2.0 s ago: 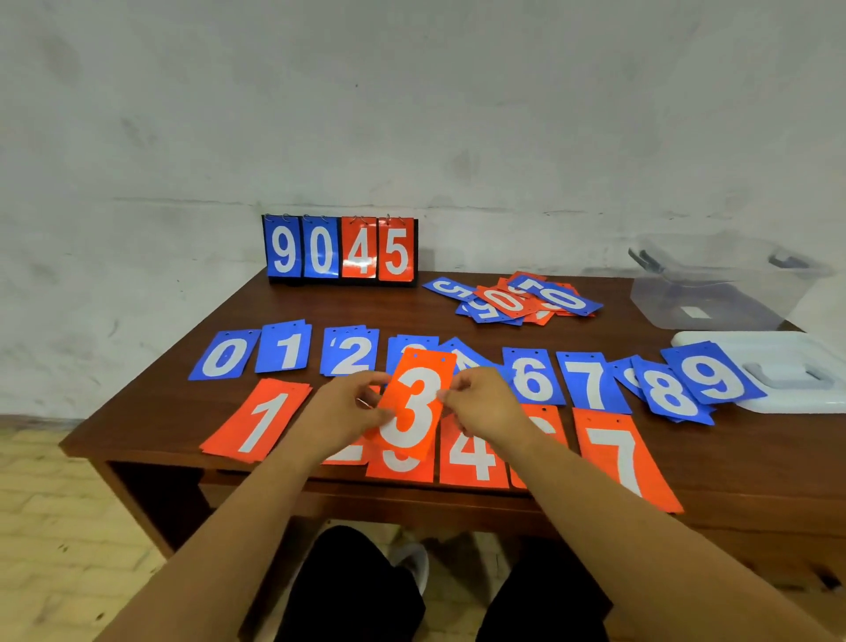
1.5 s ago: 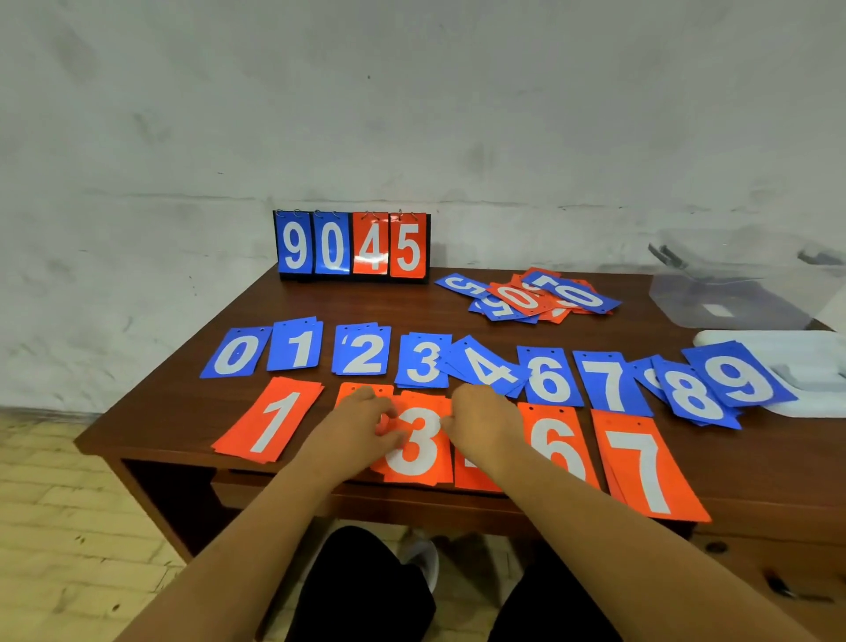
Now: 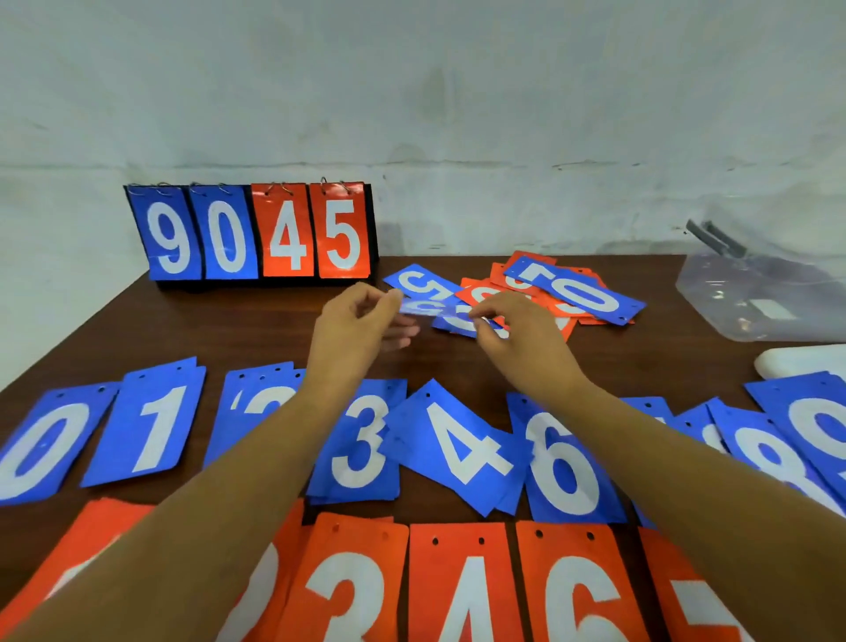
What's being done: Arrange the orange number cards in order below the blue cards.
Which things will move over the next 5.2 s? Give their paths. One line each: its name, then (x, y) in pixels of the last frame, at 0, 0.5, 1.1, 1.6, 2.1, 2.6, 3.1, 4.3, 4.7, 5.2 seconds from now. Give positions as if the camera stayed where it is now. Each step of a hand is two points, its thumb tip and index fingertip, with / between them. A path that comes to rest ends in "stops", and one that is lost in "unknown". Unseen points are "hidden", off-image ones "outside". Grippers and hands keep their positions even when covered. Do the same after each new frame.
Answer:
blue 5 card: (426, 306) (403, 324) (401, 359) (389, 488) (378, 485) outside outside (392, 567) (632, 459) (606, 425)
orange 0 card: (486, 295) (487, 297) (500, 355) (501, 430) (468, 459) (271, 483) (46, 517) (31, 534) stops
left hand: (402, 294)/(399, 307) (375, 327)/(363, 317) (353, 369)/(351, 361) (364, 389)/(346, 347) (431, 496)/(421, 480) (141, 545)/(136, 535) outside (348, 528)/(333, 527) (445, 472)/(444, 459) (443, 465)/(444, 435)
right hand: (478, 320)/(471, 308) (511, 325)/(512, 314) (565, 302)/(549, 326) (527, 394)/(534, 385) (514, 435)/(517, 434) (247, 554)/(263, 547) (136, 563)/(179, 549) (442, 527)/(449, 524) (677, 455)/(686, 461) (648, 410)/(649, 420)

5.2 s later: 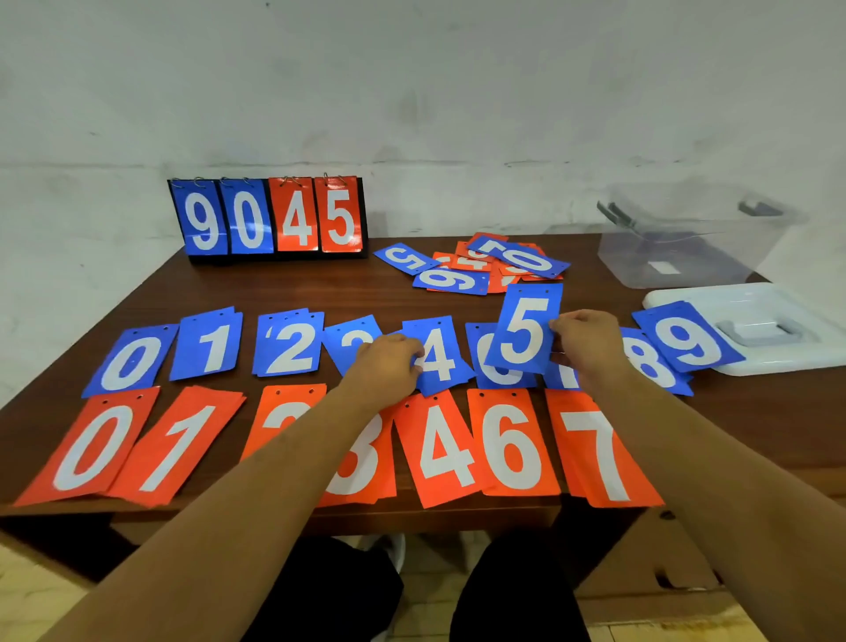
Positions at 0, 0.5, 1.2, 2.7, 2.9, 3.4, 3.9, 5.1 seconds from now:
blue 5 card: (525, 328) (508, 337) (495, 348) (486, 348) stops
blue 6 card: (451, 279) (451, 279) (451, 279) (455, 279) (455, 275) (400, 266) (355, 270) (434, 302)
blue 5 card: (404, 258) (404, 258) (404, 258) (404, 258) (404, 258) (404, 258) (399, 258) (482, 333)
left hand: (419, 363)/(420, 348) (418, 361)/(422, 344) (371, 350)/(381, 331) (446, 289)/(442, 277) (435, 247)/(432, 256) (396, 268)/(392, 269) (352, 269)/(345, 272) (454, 342)/(432, 326)
right hand: (551, 317)/(551, 323) (528, 336)/(525, 334) (514, 330)/(522, 335) (469, 289)/(470, 286) (491, 280)/(488, 264) (452, 260)/(453, 247) (413, 267)/(421, 268) (503, 305)/(520, 288)

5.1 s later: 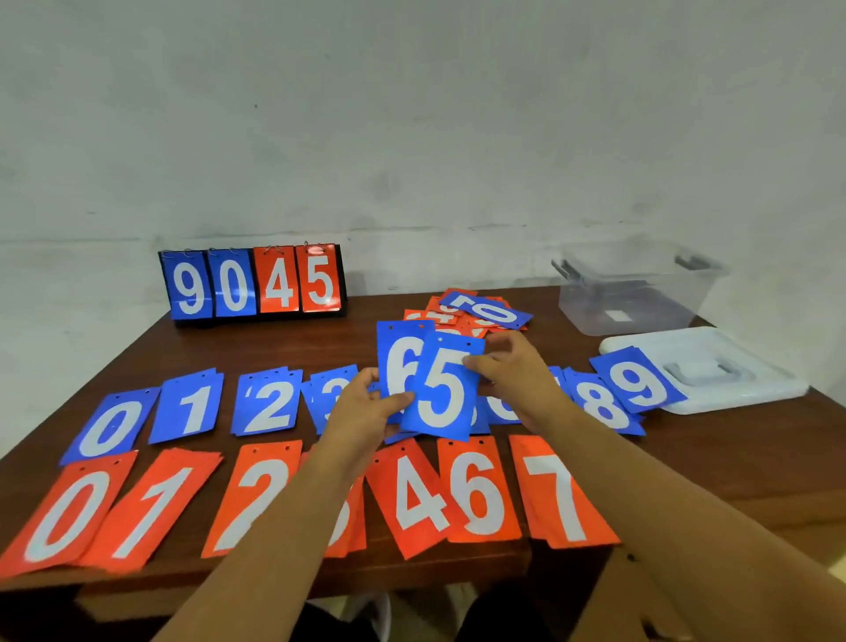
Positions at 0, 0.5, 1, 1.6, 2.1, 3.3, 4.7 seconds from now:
blue 6 card: (402, 357) (380, 384) (413, 389) (539, 381) (510, 398) (506, 392) (506, 392)
blue 5 card: (446, 385) (468, 387) (453, 403) stops
orange 6 card: (435, 333) (435, 333) (435, 333) (435, 333) (435, 333) (447, 333) (381, 347)
left hand: (419, 395)/(401, 380) (374, 397)/(360, 382) (410, 402)/(394, 390) (471, 409)/(471, 381) (466, 407)/(460, 387) (438, 347)/(435, 326) (363, 340)/(357, 333)
right hand: (462, 359)/(478, 343) (481, 371)/(491, 372) (463, 359)/(462, 377) (566, 373)/(567, 384) (536, 389)/(543, 390) (480, 340)/(486, 332) (469, 308)/(468, 318)

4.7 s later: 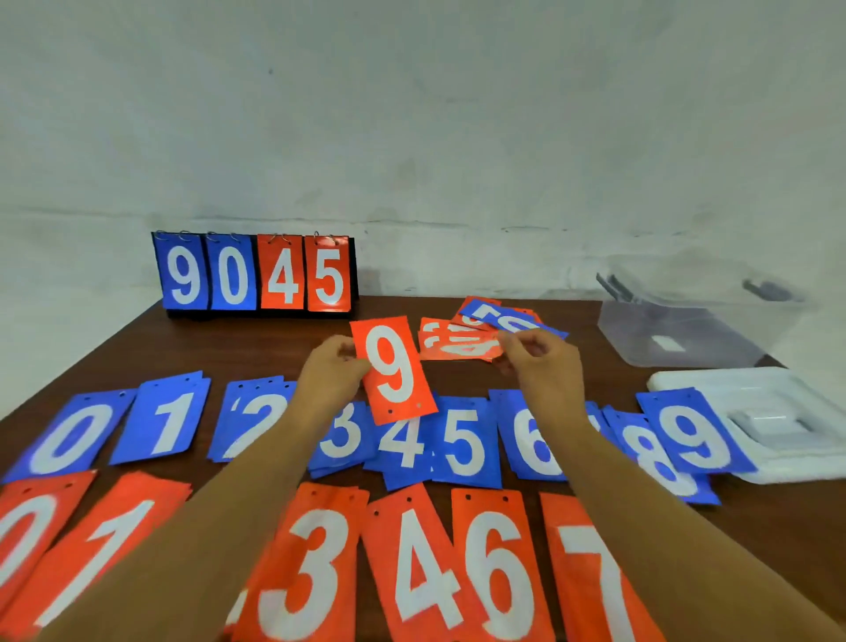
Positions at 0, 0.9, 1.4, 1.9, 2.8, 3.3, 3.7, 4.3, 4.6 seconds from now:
orange 6 card: (393, 368) (400, 410) (442, 480) (425, 428) (334, 462) (524, 476) (607, 510) (508, 531) (491, 535)
orange 4 card: (465, 344) (478, 403) (489, 415) (489, 439) (409, 555) (389, 529) (389, 529) (423, 542) (405, 506)
left hand: (371, 358)/(365, 348) (409, 453)/(402, 424) (441, 485)/(436, 474) (446, 459)/(424, 431) (327, 498)/(292, 458) (483, 529)/(467, 499) (529, 607)/(525, 553) (456, 560)/(450, 515) (457, 573)/(450, 526)
right hand: (504, 332)/(501, 344) (480, 446)/(484, 440) (530, 451)/(547, 429) (521, 478)/(538, 460) (426, 554)/(451, 531) (562, 484)/(556, 492) (663, 525)/(656, 522) (550, 535)/(567, 541) (527, 543)/(553, 529)

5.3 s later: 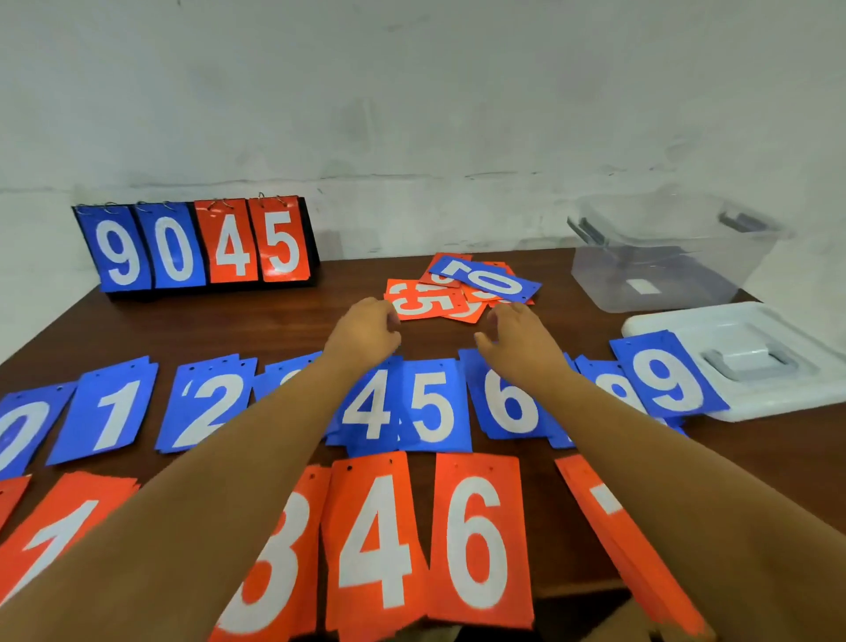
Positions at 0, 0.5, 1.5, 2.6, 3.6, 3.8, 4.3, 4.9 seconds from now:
orange 4 card: (375, 540) (375, 540) (375, 540) (375, 540) (375, 540) (375, 540) (387, 525) (387, 523)
orange 5 card: (418, 306) (424, 314) (367, 302) (343, 329) (462, 429) (519, 383) (475, 508) (434, 512)
orange 5 card: (412, 287) (412, 287) (421, 306) (413, 289) (514, 442) (530, 460) (507, 493) (467, 514)
left hand: (394, 334)/(395, 321) (403, 319)/(403, 315) (354, 299)/(349, 299) (333, 334)/(331, 335) (485, 449)/(478, 427) (519, 457)/(501, 427) (415, 530)/(405, 478) (419, 543)/(415, 482)
right hand: (478, 333)/(491, 322) (452, 310)/(462, 292) (447, 311)/(452, 311) (467, 288)/(453, 293) (558, 388)/(571, 385) (560, 421)/(562, 410) (536, 481)/(540, 465) (475, 501)/(499, 464)

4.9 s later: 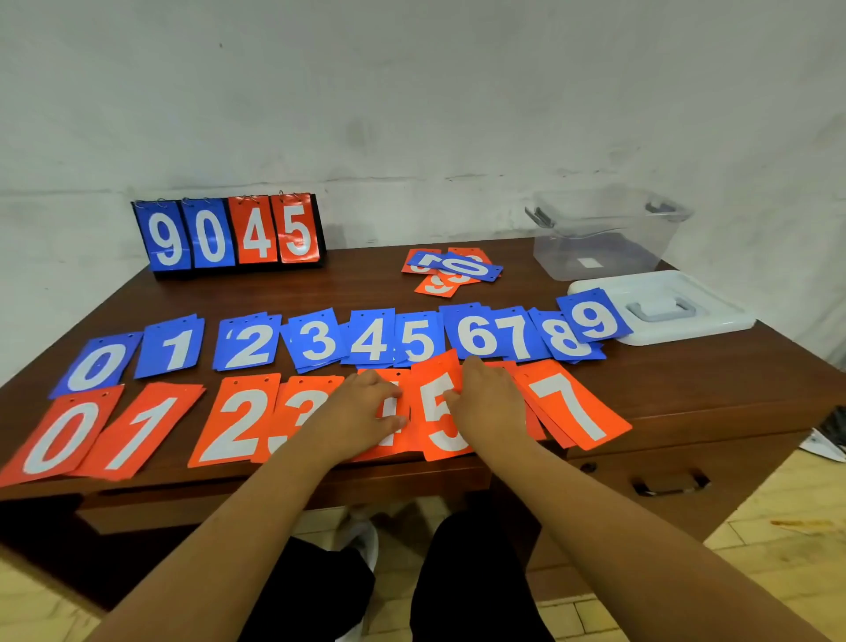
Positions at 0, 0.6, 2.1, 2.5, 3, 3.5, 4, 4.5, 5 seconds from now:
orange 9 card: (438, 285) (438, 285) (364, 241) (379, 262) (368, 290) (325, 288) (241, 294) (220, 341) (193, 345)
blue 0 card: (468, 267) (468, 267) (431, 222) (436, 312) (441, 334) (374, 324) (259, 360) (91, 355) (99, 363)
left hand: (407, 414)/(405, 382) (406, 322)/(405, 316) (354, 256)/(348, 251) (362, 291)/(365, 265) (350, 314)/(351, 288) (336, 330)/(336, 310) (230, 357)/(220, 345) (57, 361)/(55, 360) (59, 354)/(52, 362)
right hand: (446, 388)/(464, 367) (470, 310)/(484, 299) (449, 234)/(451, 234) (436, 282)/(435, 258) (435, 293)/(440, 273) (388, 280)/(392, 286) (265, 345)/(283, 350) (243, 334)/(242, 343) (214, 336)/(219, 341)

